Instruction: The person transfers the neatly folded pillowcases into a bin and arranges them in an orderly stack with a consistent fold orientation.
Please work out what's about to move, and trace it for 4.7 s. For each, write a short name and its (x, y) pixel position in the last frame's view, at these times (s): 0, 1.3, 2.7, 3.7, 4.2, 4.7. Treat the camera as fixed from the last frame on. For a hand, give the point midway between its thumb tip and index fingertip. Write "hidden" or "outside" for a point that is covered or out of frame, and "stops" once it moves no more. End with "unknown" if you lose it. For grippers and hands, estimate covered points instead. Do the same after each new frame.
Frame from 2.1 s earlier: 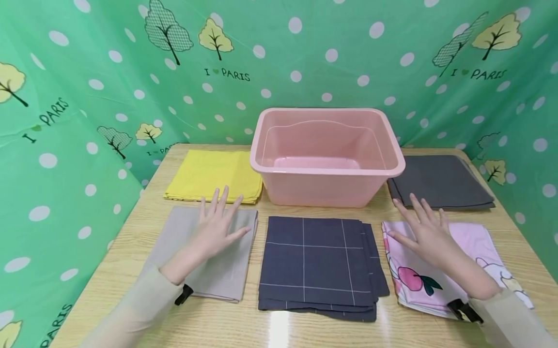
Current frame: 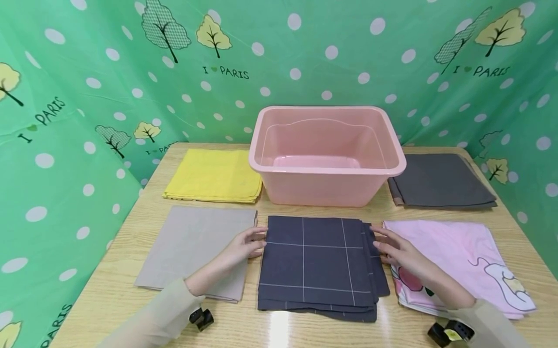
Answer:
navy checked pillowcase: (320, 265) (320, 265) (323, 259) (327, 250) (328, 243) (331, 235)
left hand: (262, 237) (267, 243) (268, 238) (265, 227) (263, 221) (261, 211)
right hand: (372, 236) (359, 241) (359, 237) (370, 227) (376, 220) (381, 213)

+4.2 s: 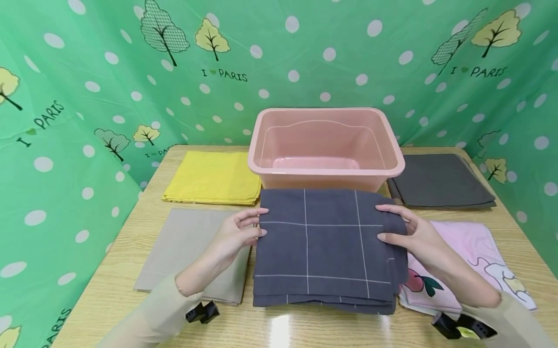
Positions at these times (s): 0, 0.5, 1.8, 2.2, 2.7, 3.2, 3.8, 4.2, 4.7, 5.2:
navy checked pillowcase: (328, 245) (331, 236) (335, 197) (334, 184) (335, 170) (337, 159) (335, 145) (334, 138) (333, 133) (331, 131)
left hand: (263, 223) (261, 213) (265, 173) (266, 159) (270, 147) (274, 135) (274, 122) (272, 116) stops
right hand: (376, 221) (381, 213) (386, 173) (382, 159) (380, 145) (379, 134) (376, 118) (371, 111) (367, 108) (364, 109)

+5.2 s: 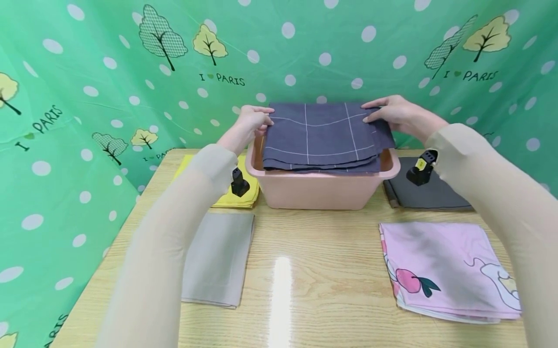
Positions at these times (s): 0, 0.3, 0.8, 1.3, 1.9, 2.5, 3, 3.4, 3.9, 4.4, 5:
navy checked pillowcase: (327, 134) (326, 137) (325, 140) (325, 146) (314, 165) stops
left hand: (270, 116) (271, 118) (272, 122) (272, 125) (285, 123) (299, 129) (316, 144) (336, 164) (358, 191) (371, 218) (381, 239)
right hand: (360, 112) (359, 115) (356, 120) (359, 122) (364, 123) (382, 134) (394, 151) (409, 169) (430, 186) (446, 207) (459, 223)

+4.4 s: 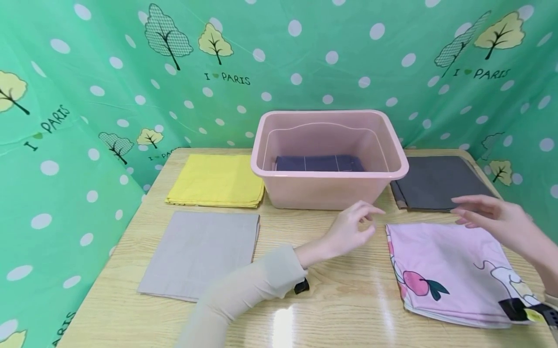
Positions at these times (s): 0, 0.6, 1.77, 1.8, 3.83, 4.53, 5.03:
pink cartoon-print pillowcase: (459, 272) (459, 272) (459, 272) (459, 272) (452, 274) (440, 274) (423, 265)
left hand: (378, 220) (388, 241) (393, 247) (393, 247) (398, 261) (389, 258) (373, 249)
right hand: (456, 209) (468, 225) (496, 238) (497, 238) unknown

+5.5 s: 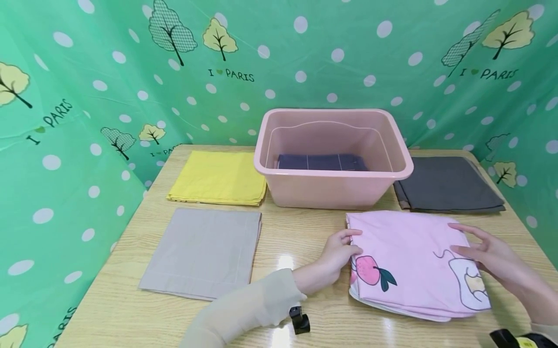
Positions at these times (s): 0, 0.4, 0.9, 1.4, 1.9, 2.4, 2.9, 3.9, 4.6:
pink cartoon-print pillowcase: (412, 262) (401, 258) (389, 255) (377, 251) (369, 250) (360, 245) (355, 239) (352, 208) (346, 186)
left hand: (362, 245) (351, 242) (337, 239) (324, 235) (314, 233) (304, 229) (296, 224) (291, 193) (288, 166)
right hand: (449, 235) (439, 232) (427, 228) (416, 224) (409, 221) (403, 218) (400, 211) (400, 181) (394, 156)

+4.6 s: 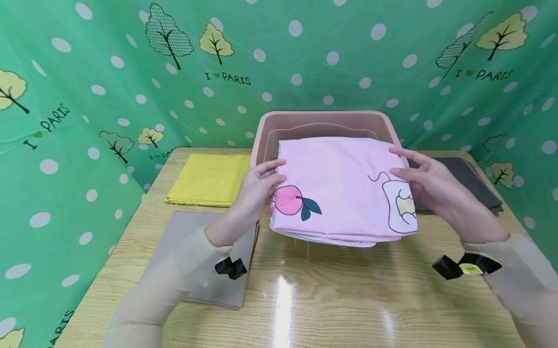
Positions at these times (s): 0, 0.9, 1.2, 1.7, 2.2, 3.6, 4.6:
pink cartoon-print pillowcase: (341, 188) (338, 163) (337, 155) (335, 146) (333, 139) (330, 141) (330, 143)
left hand: (283, 169) (281, 143) (282, 136) (282, 129) (280, 123) (278, 127) (279, 130)
right hand: (389, 157) (381, 134) (379, 128) (374, 120) (369, 114) (364, 116) (367, 119)

